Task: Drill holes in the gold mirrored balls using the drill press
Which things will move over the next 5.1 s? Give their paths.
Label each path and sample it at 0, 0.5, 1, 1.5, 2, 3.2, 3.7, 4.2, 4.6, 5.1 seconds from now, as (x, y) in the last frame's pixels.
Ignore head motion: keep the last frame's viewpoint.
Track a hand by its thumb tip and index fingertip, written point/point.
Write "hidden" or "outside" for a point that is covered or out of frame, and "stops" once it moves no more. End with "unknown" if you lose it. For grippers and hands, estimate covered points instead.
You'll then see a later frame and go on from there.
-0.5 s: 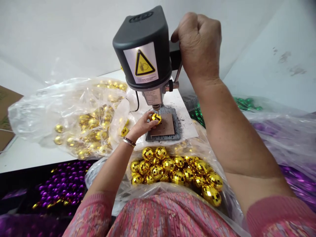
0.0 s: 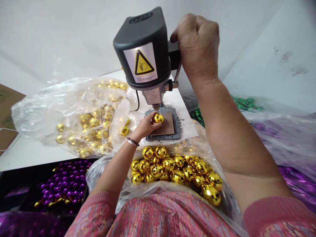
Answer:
drill press lever with red knob: hidden hidden (180, 94) (178, 98) (180, 77) (179, 79) (179, 79) (180, 80) (179, 90) (179, 97)
gold mirrored ball: (125, 131) (125, 131) (125, 131) (125, 131) (125, 131) (143, 126) (155, 120) (161, 120) stops
left hand: (160, 124)/(157, 113) (163, 127)/(161, 113) (164, 127)/(161, 113) (164, 127)/(163, 115) (163, 129)/(161, 116) (146, 130)/(143, 119) (158, 124)/(155, 115) (162, 126)/(161, 116) (164, 127)/(161, 114) (164, 127)/(161, 113)

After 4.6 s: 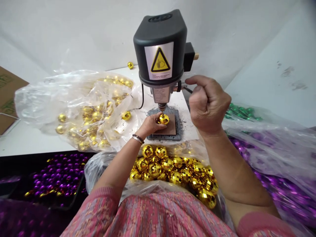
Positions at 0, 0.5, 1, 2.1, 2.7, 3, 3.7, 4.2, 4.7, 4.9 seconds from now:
drill press lever with red knob: (189, 90) (188, 98) (188, 96) (191, 82) (191, 82) (191, 83) (191, 85) (188, 96) (187, 98) (185, 99)
gold mirrored ball: (126, 115) (126, 115) (126, 115) (131, 115) (158, 119) (159, 119) (163, 120) stops
left hand: (166, 126)/(164, 114) (166, 127)/(164, 113) (167, 127)/(165, 114) (133, 117)/(130, 110) (160, 122)/(157, 114) (161, 124)/(158, 115) (167, 126)/(165, 113) stops
right hand: (197, 88)/(182, 82) (193, 104)/(182, 94) (199, 95)/(185, 86) (208, 53)/(186, 62) (206, 53)/(188, 67) (208, 54)/(188, 69) (204, 64)/(184, 72) (194, 99)/(180, 90) (194, 105)/(183, 94) (192, 110)/(181, 101)

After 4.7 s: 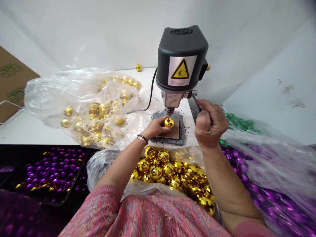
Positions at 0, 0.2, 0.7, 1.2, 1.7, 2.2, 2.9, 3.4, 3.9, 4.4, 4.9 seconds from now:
drill press lever with red knob: (198, 104) (195, 105) (203, 87) (202, 90) (202, 90) (203, 90) (204, 92) (203, 93) (200, 100) (198, 105) (202, 89)
gold mirrored ball: (169, 123) (169, 123) (169, 131) (170, 180) stops
gold mirrored ball: (120, 121) (120, 121) (120, 121) (129, 119) (139, 117) (157, 123) (165, 121) (168, 123) stops
left hand: (171, 130)/(170, 118) (171, 130)/(170, 118) (174, 140)/(173, 129) (124, 121)/(128, 119) (141, 122)/(141, 115) (159, 125)/(158, 116) (168, 122)/(163, 115) (170, 129)/(167, 117) (170, 129)/(168, 116) (171, 129)/(169, 118) (171, 130)/(167, 118)
right hand: (204, 111)/(194, 101) (201, 116)/(191, 106) (223, 60)/(203, 63) (222, 69)/(200, 80) (222, 71)/(200, 79) (221, 69)/(201, 79) (221, 69)/(199, 81) (218, 77)/(199, 84) (206, 103)/(194, 93) (203, 111)/(194, 100) (221, 72)/(203, 70)

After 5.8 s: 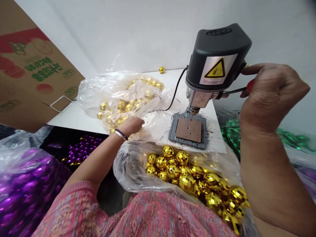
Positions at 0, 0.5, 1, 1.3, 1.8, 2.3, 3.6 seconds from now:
drill press lever with red knob: (238, 90) (238, 91) (239, 88) (240, 89) (239, 90) (234, 98) (237, 94)
gold mirrored ball: hidden (163, 118) (184, 120) (186, 121) (189, 123) stops
left hand: (140, 126)/(143, 127) (164, 125)/(165, 113) (188, 124)/(184, 116) (188, 127)/(185, 116) (191, 128)/(188, 118) stops
right hand: (268, 72)/(236, 73) (266, 73)/(235, 79) (265, 63)/(240, 75) (266, 62)/(242, 79) (267, 69)/(239, 80) (244, 98)/(228, 94) (261, 83)/(237, 79)

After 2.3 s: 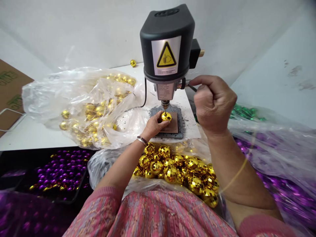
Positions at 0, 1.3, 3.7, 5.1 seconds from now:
gold mirrored ball: hidden hidden (135, 116) (160, 118)
left hand: (169, 122)/(166, 112) (168, 123)/(164, 114) (76, 116)/(69, 111) (162, 124)/(158, 112)
right hand: (200, 86)/(187, 84) (211, 70)/(192, 68) (212, 74)/(190, 83) (210, 70)/(190, 81)

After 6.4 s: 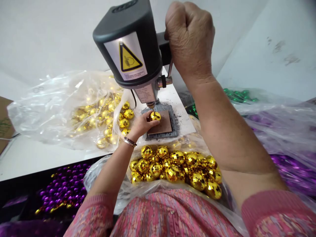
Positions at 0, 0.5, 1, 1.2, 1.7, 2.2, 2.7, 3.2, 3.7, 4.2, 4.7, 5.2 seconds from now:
drill press lever with red knob: (170, 68) (171, 75) (170, 89) (171, 92) (173, 96) (170, 85) (169, 86) (171, 85) (169, 84) (169, 84) (169, 85) (174, 93)
gold mirrored ball: (155, 117) (154, 120) (153, 121) (153, 122) (153, 122) (145, 141) hidden hidden hidden hidden hidden hidden
gold mirrored ball: (125, 132) (125, 132) (125, 132) (125, 132) (125, 132) (125, 132) (124, 132) (134, 122) (144, 122) (152, 118) (157, 118) (157, 118)
left hand: (159, 122)/(156, 113) (161, 124)/(157, 111) (161, 124)/(157, 111) (161, 124)/(158, 113) (161, 124)/(158, 113) (155, 140)/(155, 130) (126, 134)/(124, 125) (138, 130)/(134, 116) (144, 122)/(144, 113) (156, 121)/(153, 114) (161, 123)/(157, 111) (162, 124)/(158, 113)
right hand: (176, 0)/(173, 35) (166, 47)/(175, 68) (176, 90)/(163, 86) (177, 94)/(164, 85) (177, 102)/(168, 94) (178, 72)/(166, 69) (178, 79)/(165, 74) (177, 77)/(166, 77) (175, 77)/(165, 79) (176, 77)/(165, 79) (176, 82)/(164, 80) (175, 95)/(166, 89)

